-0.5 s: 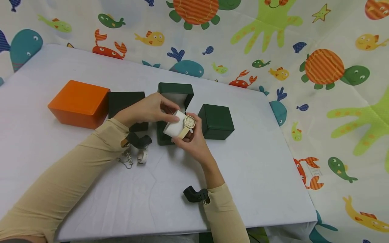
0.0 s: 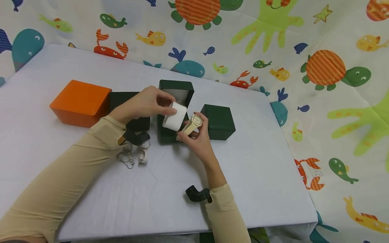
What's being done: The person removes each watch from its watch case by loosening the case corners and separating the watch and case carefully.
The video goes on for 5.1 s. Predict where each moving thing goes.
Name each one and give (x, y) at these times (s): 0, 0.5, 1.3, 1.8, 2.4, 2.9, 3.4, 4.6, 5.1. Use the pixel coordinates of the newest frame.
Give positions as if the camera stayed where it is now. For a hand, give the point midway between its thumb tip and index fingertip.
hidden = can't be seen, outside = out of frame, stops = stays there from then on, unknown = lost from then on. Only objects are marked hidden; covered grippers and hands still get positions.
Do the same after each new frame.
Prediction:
cream-strap gold watch: (194, 124) (195, 123) (197, 123) (197, 122) (197, 123) (200, 121) (202, 120) (198, 120) (194, 120)
white watch cushion: (174, 117) (174, 121) (176, 121) (178, 121) (177, 121) (177, 121) (177, 124) (176, 127) (176, 128)
left hand: (172, 107) (174, 113) (173, 113) (177, 114) (175, 121) (175, 120) (176, 123) (172, 128) (171, 130)
right hand: (183, 123) (184, 123) (187, 122) (187, 122) (187, 122) (191, 120) (194, 118) (186, 125) (182, 127)

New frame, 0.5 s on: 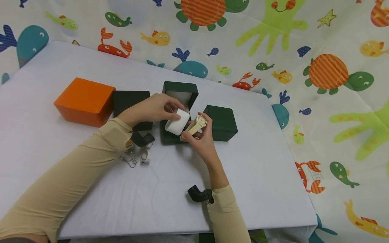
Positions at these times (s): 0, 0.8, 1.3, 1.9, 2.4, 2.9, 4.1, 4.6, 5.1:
left hand: (178, 113) (176, 113) (181, 114) (179, 121) (178, 121) (179, 123) (175, 128) (174, 130) (175, 125)
right hand: (188, 123) (190, 123) (191, 122) (191, 122) (194, 121) (197, 119) (189, 125) (186, 128) (192, 124)

